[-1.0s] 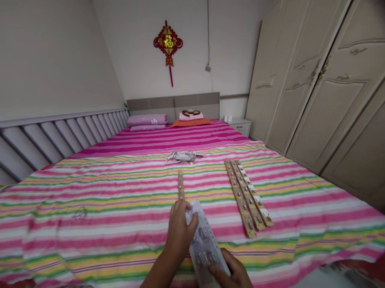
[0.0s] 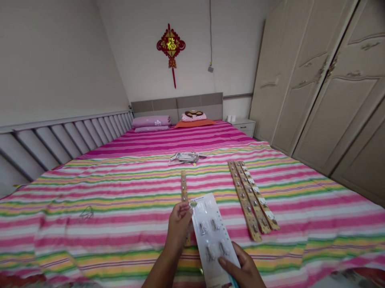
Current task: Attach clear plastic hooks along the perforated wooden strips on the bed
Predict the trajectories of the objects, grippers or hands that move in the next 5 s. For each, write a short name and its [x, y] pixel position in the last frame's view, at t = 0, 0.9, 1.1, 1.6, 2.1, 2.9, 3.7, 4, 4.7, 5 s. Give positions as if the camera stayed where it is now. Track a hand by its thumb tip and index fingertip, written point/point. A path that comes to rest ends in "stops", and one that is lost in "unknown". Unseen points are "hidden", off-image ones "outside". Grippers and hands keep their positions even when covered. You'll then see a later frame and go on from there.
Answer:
white plastic packet of hooks: [212, 239] [210, 242] [212, 244] [214, 247] [214, 247] [218, 248] [282, 198] [288, 197] stops
clear adhesive hook with metal prong: hidden hidden hidden hidden hidden [205, 235] [192, 223] [196, 225] [201, 238] [202, 241]
left hand: [195, 208]/[188, 206] [195, 210]/[196, 211] [199, 214]/[196, 210] [206, 227]/[202, 225] [210, 227]/[205, 223] [208, 249]/[213, 243] [194, 220]/[192, 218] [194, 220]/[193, 218] [202, 229]/[201, 229] [196, 224]/[202, 225]
right hand: [220, 257]/[216, 248] [219, 261]/[215, 248] [219, 263]/[214, 246] [219, 255]/[213, 245] [220, 258]/[213, 244] [227, 258]/[219, 246] [281, 201]/[278, 199] [289, 193]/[295, 194] [207, 237]/[207, 233] [208, 232]/[210, 236]

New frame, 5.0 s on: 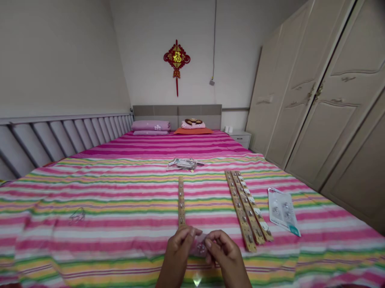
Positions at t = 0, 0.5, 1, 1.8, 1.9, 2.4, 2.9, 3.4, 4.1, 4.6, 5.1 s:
left hand: [196, 229]/[201, 231] [195, 230]/[201, 232] [197, 232]/[199, 230] [196, 227]/[200, 229] [198, 229]/[200, 231] [200, 232]/[201, 237] [199, 231]/[201, 236] [199, 234]/[200, 236] [195, 227]/[198, 234] [197, 233]/[198, 235] [195, 232]/[195, 241]
right hand: [207, 238]/[208, 242] [204, 240]/[204, 245] [204, 236]/[204, 245] [203, 235]/[204, 239] [203, 236]/[204, 240] [203, 238]/[203, 244] [201, 239]/[203, 239] [202, 240]/[202, 246] [201, 238]/[201, 245] [199, 239]/[200, 246] [197, 241]/[198, 247]

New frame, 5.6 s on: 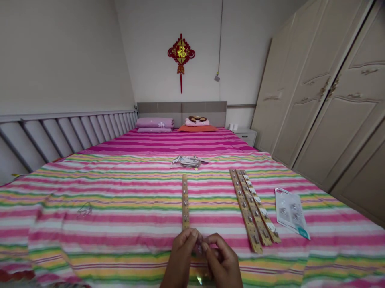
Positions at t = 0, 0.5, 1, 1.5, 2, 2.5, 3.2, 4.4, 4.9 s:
left hand: [198, 228]/[200, 241] [201, 231]/[203, 239] [199, 233]/[197, 245] [196, 227]/[201, 239] [197, 231]/[200, 243] [197, 235]/[199, 243] [196, 235]/[200, 242] [199, 229]/[201, 235] [197, 226]/[199, 231]
right hand: [204, 242]/[205, 248] [206, 240]/[207, 247] [201, 244]/[201, 250] [204, 242]/[205, 248] [203, 243]/[204, 251] [203, 244]/[204, 249] [202, 240]/[203, 248] [201, 226]/[201, 233] [200, 234]/[201, 229]

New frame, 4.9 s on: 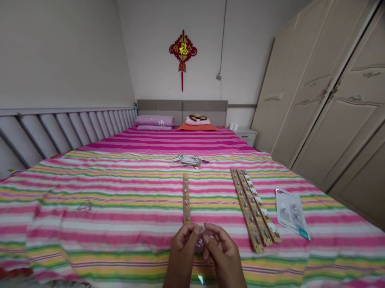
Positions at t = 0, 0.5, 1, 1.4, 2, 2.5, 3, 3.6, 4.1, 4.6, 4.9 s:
clear adhesive hook with metal prong: [200, 239] [202, 243] [202, 245] [201, 246] [199, 247] [199, 237] [199, 238] [199, 245] [203, 247] [209, 246] [210, 247]
left hand: [201, 227]/[202, 232] [203, 230]/[204, 229] [203, 231]/[203, 229] [203, 230]/[204, 228] [200, 232]/[200, 231] [195, 237]/[194, 238] [197, 237]/[196, 243] [200, 237]/[197, 246] [206, 235]/[202, 249] [211, 245]/[205, 251] [214, 245]/[207, 252]
right hand: [204, 234]/[204, 229] [204, 235]/[205, 239] [204, 237]/[205, 240] [204, 236]/[205, 240] [203, 238]/[203, 241] [206, 249]/[196, 243] [207, 251]/[197, 245] [205, 245]/[202, 247] [206, 243]/[205, 248] [212, 242]/[211, 248] [213, 243]/[212, 250]

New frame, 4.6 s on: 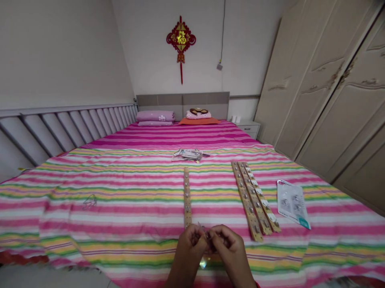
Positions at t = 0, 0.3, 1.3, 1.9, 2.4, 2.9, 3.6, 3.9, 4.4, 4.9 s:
clear adhesive hook with metal prong: [206, 235] [208, 236] [209, 222] [208, 193] [210, 188] [211, 184] [203, 183] [197, 186] [191, 183] [186, 176]
small clear backing film: hidden hidden hidden [198, 200] [190, 150] [187, 148] hidden hidden hidden hidden
left hand: [208, 234]/[203, 239] [211, 234]/[205, 240] [215, 225]/[205, 229] [202, 196]/[198, 200] [195, 149]/[191, 149] [189, 149]/[189, 147] [195, 178]/[197, 175] [192, 190]/[198, 188] [188, 184]/[189, 186] [184, 176]/[184, 178]
right hand: [208, 232]/[208, 237] [210, 232]/[210, 238] [213, 224]/[212, 231] [215, 187]/[215, 195] unknown

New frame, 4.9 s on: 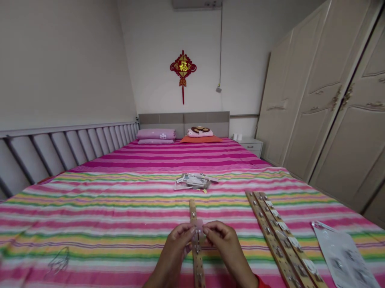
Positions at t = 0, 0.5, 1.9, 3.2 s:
clear adhesive hook with metal prong: [199, 230] [193, 200] [193, 204] [192, 204]
left hand: [197, 227]/[195, 227] [195, 198]/[192, 197] [192, 203]/[189, 202] [174, 209]/[174, 208]
right hand: [204, 228]/[204, 230] [196, 197]/[194, 196] [194, 202]/[193, 202] [211, 221]/[209, 224]

